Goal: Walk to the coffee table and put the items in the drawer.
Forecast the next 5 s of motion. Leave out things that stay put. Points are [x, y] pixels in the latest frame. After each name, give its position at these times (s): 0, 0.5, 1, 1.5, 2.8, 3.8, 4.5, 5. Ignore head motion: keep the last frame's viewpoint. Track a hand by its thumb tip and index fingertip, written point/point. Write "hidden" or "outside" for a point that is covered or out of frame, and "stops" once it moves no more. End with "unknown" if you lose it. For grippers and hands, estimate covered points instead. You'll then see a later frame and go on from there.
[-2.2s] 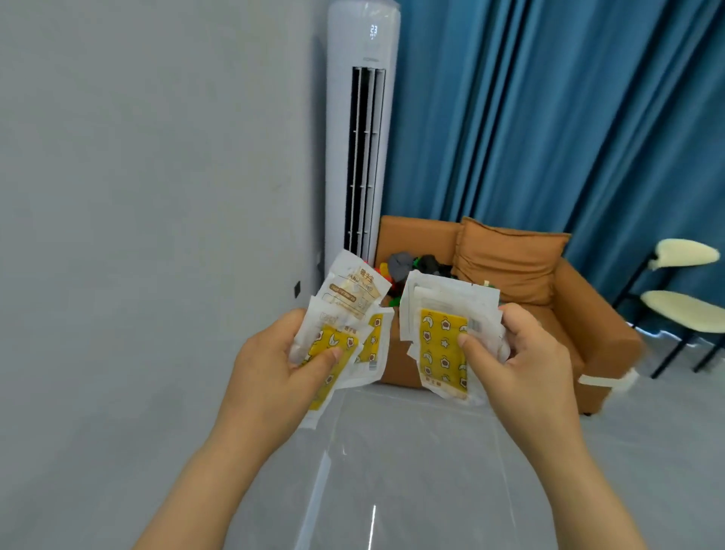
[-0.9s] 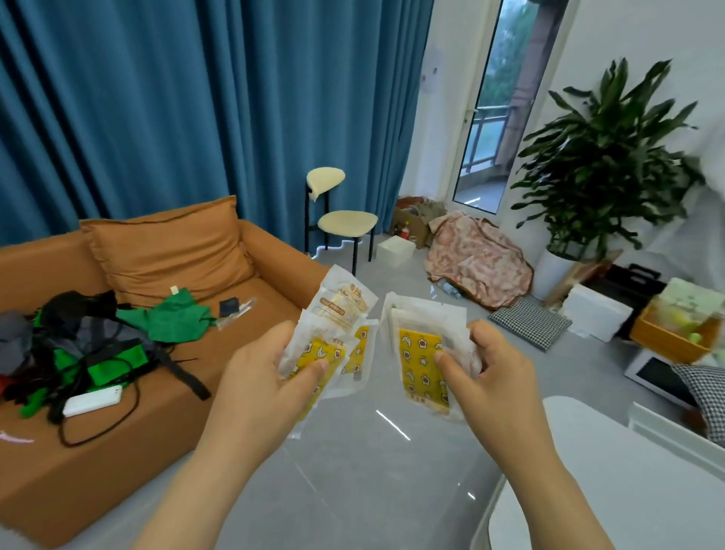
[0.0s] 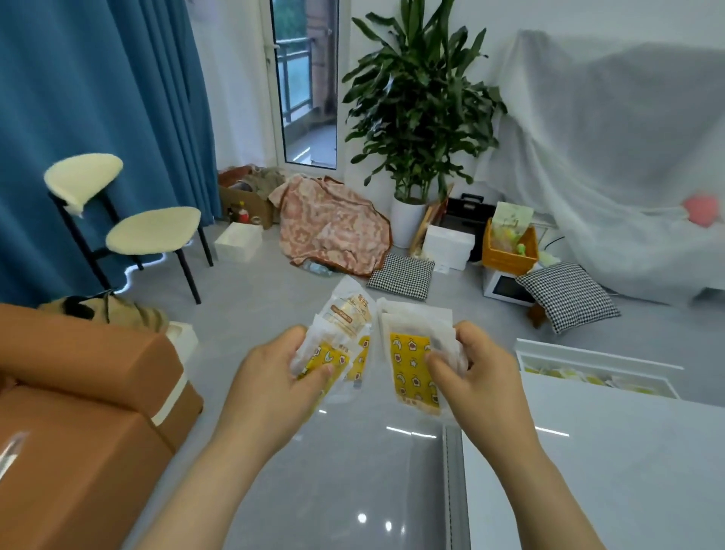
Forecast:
fanned bunch of yellow and white packets: [336, 344] [402, 256] [438, 231] [460, 221] [543, 228] [623, 276] [625, 320] [594, 350]
stack of yellow-fronted packets: [416, 361] [454, 274] [479, 259] [485, 254] [549, 258] [599, 306] [585, 311] [561, 325]
left hand: [335, 357]/[321, 352] [409, 247]/[395, 251] [435, 217]/[434, 215] [454, 203]/[455, 199] [550, 205]/[552, 206] [641, 258]/[647, 261] [645, 307]/[646, 311] [611, 341]/[614, 348]
right hand: [429, 351]/[435, 353] [465, 254]/[472, 256] [487, 234]/[492, 237] [491, 230]/[493, 225] [562, 236]/[567, 236] [621, 289]/[627, 296] [601, 297]/[606, 303] [577, 318]/[579, 323]

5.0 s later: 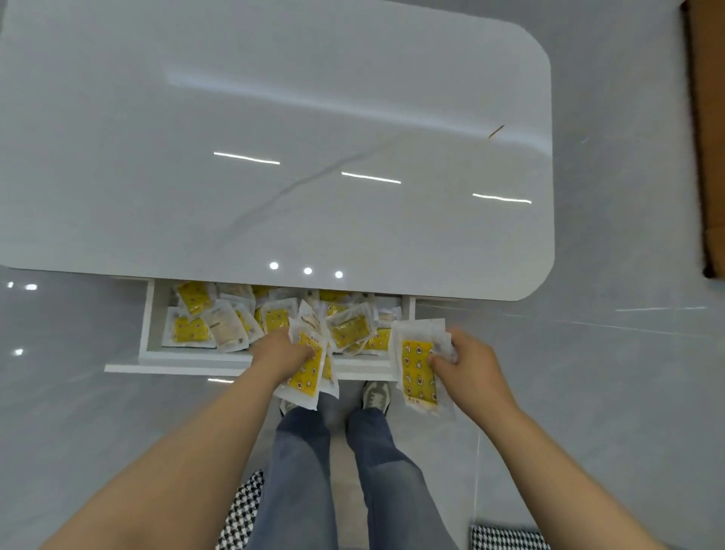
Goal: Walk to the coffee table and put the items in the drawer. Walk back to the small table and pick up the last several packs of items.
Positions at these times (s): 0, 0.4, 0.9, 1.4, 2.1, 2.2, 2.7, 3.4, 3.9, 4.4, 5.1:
fanned bunch of yellow and white packets: [308, 357] [310, 336] [284, 327] [284, 327] [284, 327] [284, 327] hidden hidden hidden hidden hidden
stack of yellow-fronted packets: [420, 366] [393, 364] [352, 338] [340, 320] [340, 320] [340, 320] hidden hidden hidden hidden hidden
left hand: [313, 346]/[297, 343] [307, 342]/[282, 333] [278, 361]/[269, 342] [253, 364]/[247, 342] [513, 382]/[526, 252] unknown
right hand: [434, 353]/[426, 343] [400, 350]/[398, 337] [361, 328]/[356, 317] [356, 347]/[356, 331] outside outside unknown

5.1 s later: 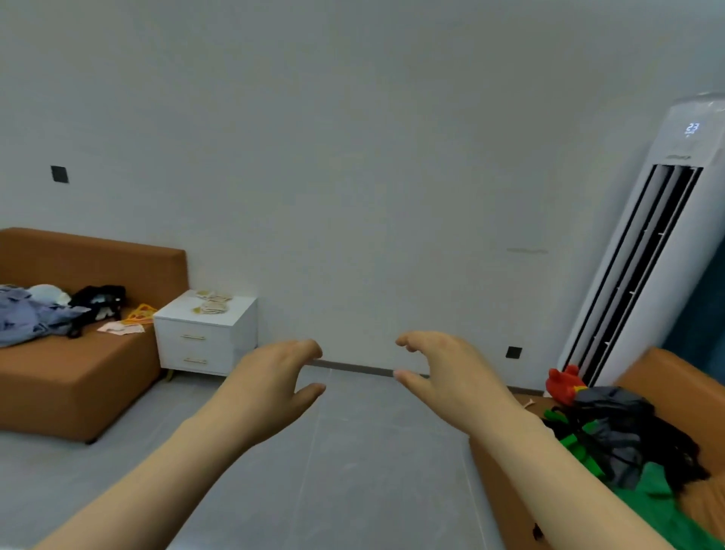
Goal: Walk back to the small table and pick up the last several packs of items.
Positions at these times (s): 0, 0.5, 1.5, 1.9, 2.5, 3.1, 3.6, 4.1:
left hand: [331, 377]/[329, 346] [275, 307]/[273, 291] [240, 263]/[235, 257] [199, 255]/[196, 252] [193, 248]/[190, 247] [182, 253]/[182, 254] [177, 263]/[178, 264] [184, 286]/[184, 288]
right hand: [395, 364]/[394, 330] [316, 296]/[315, 281] [271, 258]/[269, 253] [233, 257]/[234, 254] [224, 256]/[225, 256] [217, 262]/[220, 264] [208, 273]/[214, 275] [210, 298]/[221, 303]

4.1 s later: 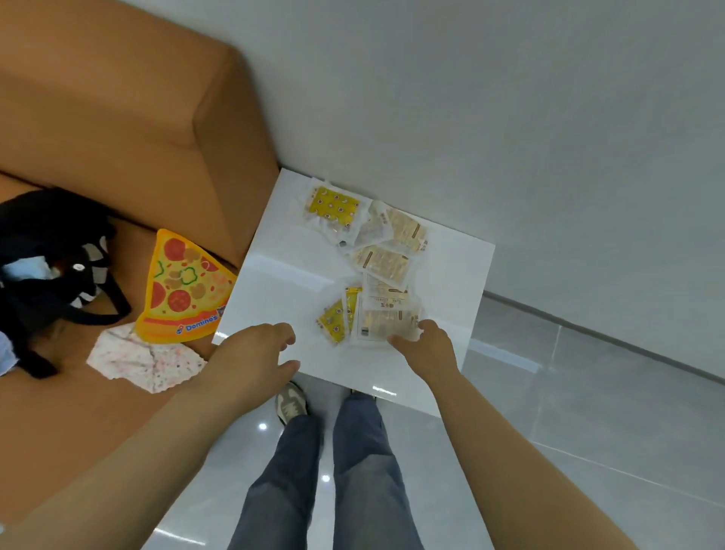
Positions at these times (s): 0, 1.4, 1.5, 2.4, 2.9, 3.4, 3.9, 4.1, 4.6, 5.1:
bunch of beige-backed packets: [384, 321] [432, 355] [440, 358] [413, 350] [428, 336] [457, 332] [459, 338] [460, 338] [460, 347] [551, 413]
loose bunch of yellow patterned packets: [334, 321] [334, 321] [334, 321] [334, 321] [334, 321] [383, 336] [391, 337] [390, 336] [357, 348] [353, 367]
left hand: [301, 351]/[296, 330] [348, 332]/[323, 297] [355, 331]/[326, 296] [364, 328]/[337, 283] [369, 327]/[339, 288] [391, 336]/[342, 295] [394, 323]/[368, 300] [392, 323]/[380, 312] [358, 333]/[359, 324] [364, 344]/[367, 337]
right hand: [385, 333]/[411, 327] [429, 367]/[442, 347] [437, 369]/[446, 350] [415, 340]/[433, 334] [450, 329]/[449, 327] [478, 330]/[476, 326] [481, 338]/[479, 336] [481, 338]/[480, 336] [488, 344]/[486, 343] [623, 436]/[622, 417]

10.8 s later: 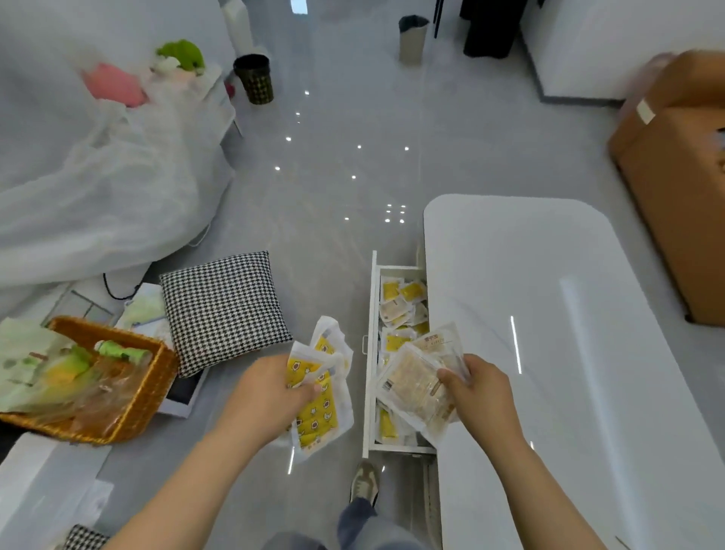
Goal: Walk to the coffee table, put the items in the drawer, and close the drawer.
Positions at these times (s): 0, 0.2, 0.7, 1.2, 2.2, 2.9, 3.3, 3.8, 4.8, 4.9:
bunch of beige-backed packets: [420, 383] [431, 368] [435, 364] [408, 409] [396, 416] [402, 420] [402, 420] hidden hidden hidden
loose bunch of yellow patterned packets: [318, 391] [347, 349] [390, 296] [400, 343] [411, 378] [411, 378] hidden hidden hidden hidden
left hand: [317, 385]/[318, 379] [348, 339]/[348, 337] [397, 287]/[397, 285] [409, 338]/[405, 333] [393, 373]/[399, 362] [402, 352]/[414, 346] [423, 389]/[453, 386] outside unknown
right hand: [442, 368]/[451, 382] [457, 355]/[467, 369] [462, 361]/[467, 376] [425, 414]/[423, 415] [411, 423]/[410, 423] [408, 404]/[425, 417] [425, 471]/[457, 483] unknown

